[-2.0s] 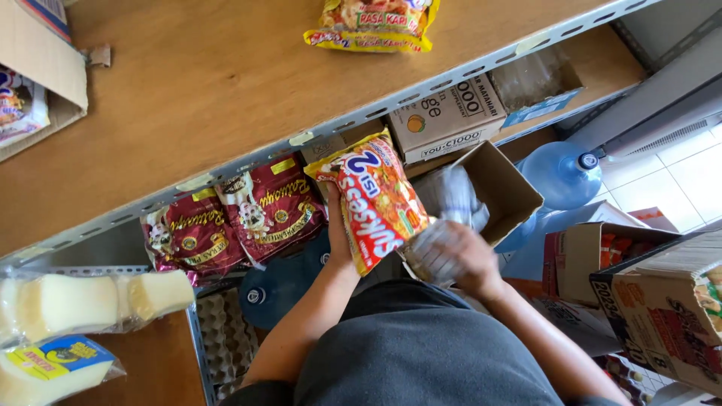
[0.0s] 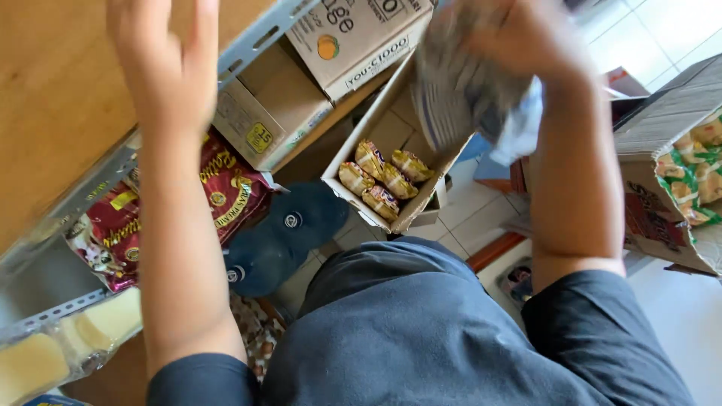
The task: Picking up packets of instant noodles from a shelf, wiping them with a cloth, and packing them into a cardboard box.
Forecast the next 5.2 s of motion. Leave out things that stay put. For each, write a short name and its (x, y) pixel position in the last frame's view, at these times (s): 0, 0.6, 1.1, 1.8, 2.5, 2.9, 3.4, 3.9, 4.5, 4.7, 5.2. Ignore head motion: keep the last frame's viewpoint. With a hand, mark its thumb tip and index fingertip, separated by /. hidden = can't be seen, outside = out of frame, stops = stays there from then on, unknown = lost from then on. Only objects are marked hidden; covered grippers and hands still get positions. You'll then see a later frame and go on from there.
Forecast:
grey checked cloth: (474, 85) (457, 140) (447, 158) (396, 209) (411, 228) (408, 233) (413, 229) (401, 207) (386, 190) (349, 162) (340, 252)
red-yellow Sukses noodle packet: (412, 166) (401, 161) (379, 138) (354, 234) (350, 221) (342, 231) (343, 250) (338, 227) (314, 190) (288, 193) (330, 198)
right hand: (467, 23)/(454, 19) (401, 149)/(404, 151) (407, 187)/(389, 174) (333, 221)/(319, 207) (375, 190)/(368, 152) (382, 216)/(383, 172) (373, 210)/(371, 200) (375, 164)/(373, 150) (330, 196)/(291, 175) (354, 245)/(320, 244) (377, 182)/(351, 156)

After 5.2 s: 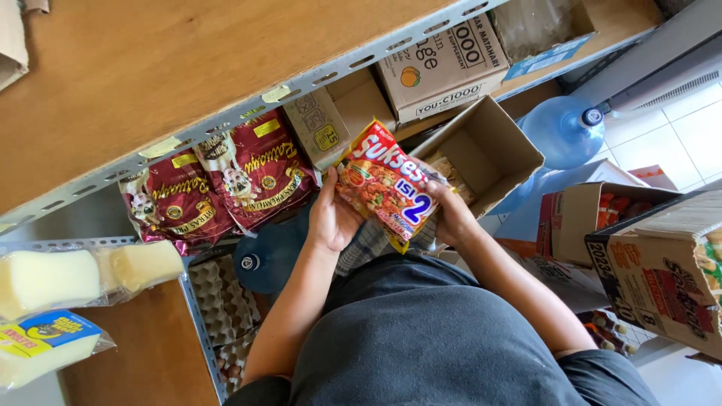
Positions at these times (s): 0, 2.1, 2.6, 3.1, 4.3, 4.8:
grey checked cloth: (378, 239) (549, 194) (473, 220) (463, 211) (418, 199) (400, 204)
yellow Sukses noodle packet: hidden (407, 187) (407, 187) (399, 183) (400, 162) (359, 167)
left hand: (326, 169)/(352, 155) (400, 52)/(391, 14) (331, 235)/(331, 216) (347, 223)/(342, 202) (360, 182)/(379, 166) (327, 180)/(351, 160)
right hand: (431, 182)/(409, 161) (559, 165)/(560, 150) (404, 198)/(411, 195) (404, 196)/(406, 189) (363, 206)/(358, 164) (412, 189)/(400, 171)

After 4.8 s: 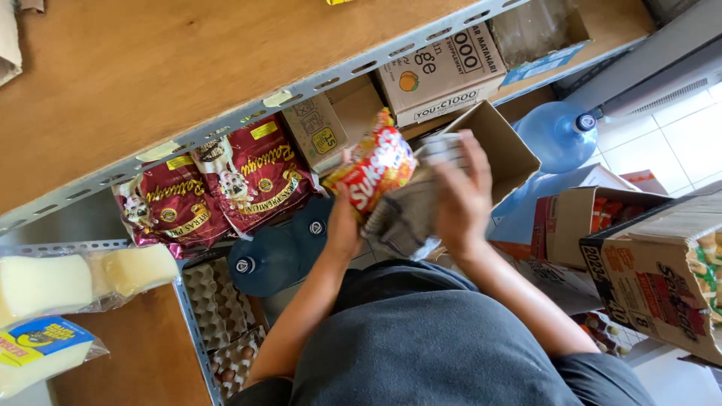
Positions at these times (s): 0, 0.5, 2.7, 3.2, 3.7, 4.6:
grey checked cloth: (412, 205) (435, 220) (505, 238) (554, 233) (483, 227) (464, 209)
yellow Sukses noodle packet: (372, 169) (389, 194) hidden hidden hidden hidden
red-yellow Sukses noodle packet: (428, 226) (428, 226) (428, 226) (428, 226) (428, 226) (418, 195)
right hand: (423, 191)/(412, 173) (428, 156)/(422, 136) (531, 213)/(540, 193) (593, 186)/(583, 183) (413, 207)/(415, 203) (420, 246)/(417, 239)

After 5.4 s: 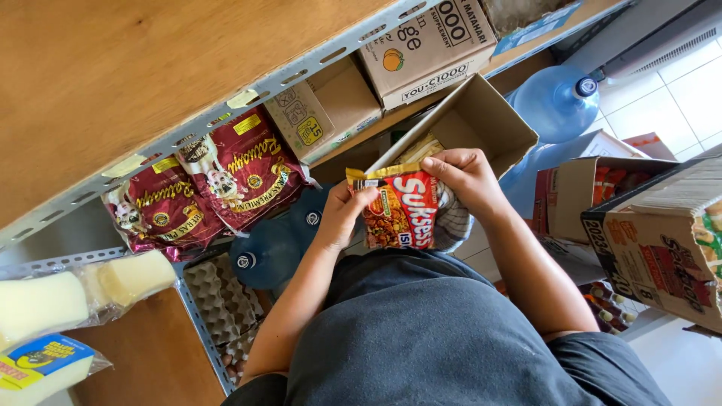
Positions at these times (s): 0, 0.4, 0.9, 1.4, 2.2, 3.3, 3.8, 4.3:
grey checked cloth: (453, 220) (459, 201) (430, 155) (432, 160) (425, 209) (396, 191) (469, 222) (518, 144)
red-yellow Sukses noodle packet: (397, 208) (398, 197) (385, 200) (360, 151) (378, 175) (350, 190) (428, 152) outside
left hand: (373, 192)/(380, 186) (361, 181)/(378, 174) (354, 185)/(370, 162) (332, 169)/(346, 143) (313, 166)/(340, 143) (333, 197)/(363, 181) (443, 185)/(390, 104) (473, 87)/outside
right hand: (425, 165)/(421, 171) (447, 147)/(441, 151) (384, 182)/(372, 152) (359, 209)/(347, 170) (437, 170)/(417, 151) (379, 264)/(357, 253) (425, 226)/(475, 142) outside

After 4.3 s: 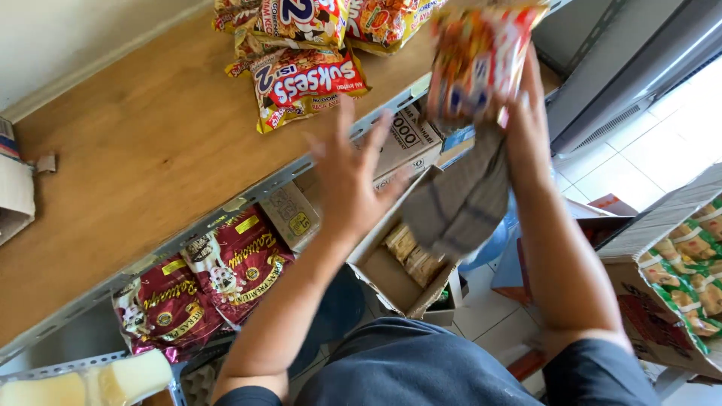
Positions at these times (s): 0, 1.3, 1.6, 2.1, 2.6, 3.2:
grey checked cloth: (463, 203) (481, 151) (448, 240) (444, 274) (431, 273) (441, 278)
yellow instant noodle packet: (423, 265) (423, 265) (423, 265) (418, 255) (411, 231) (401, 260)
left hand: (411, 165)/(382, 107) (365, 129)/(338, 90) (349, 240)/(349, 225) (302, 348)/(301, 337) (329, 299)/(330, 286) (391, 259)/(381, 229)
right hand: (500, 95)/(518, 35) (467, 141)/(467, 129) (417, 197)/(411, 186) (414, 233)/(419, 224) (405, 243)/(414, 233) (405, 305)/(394, 293)

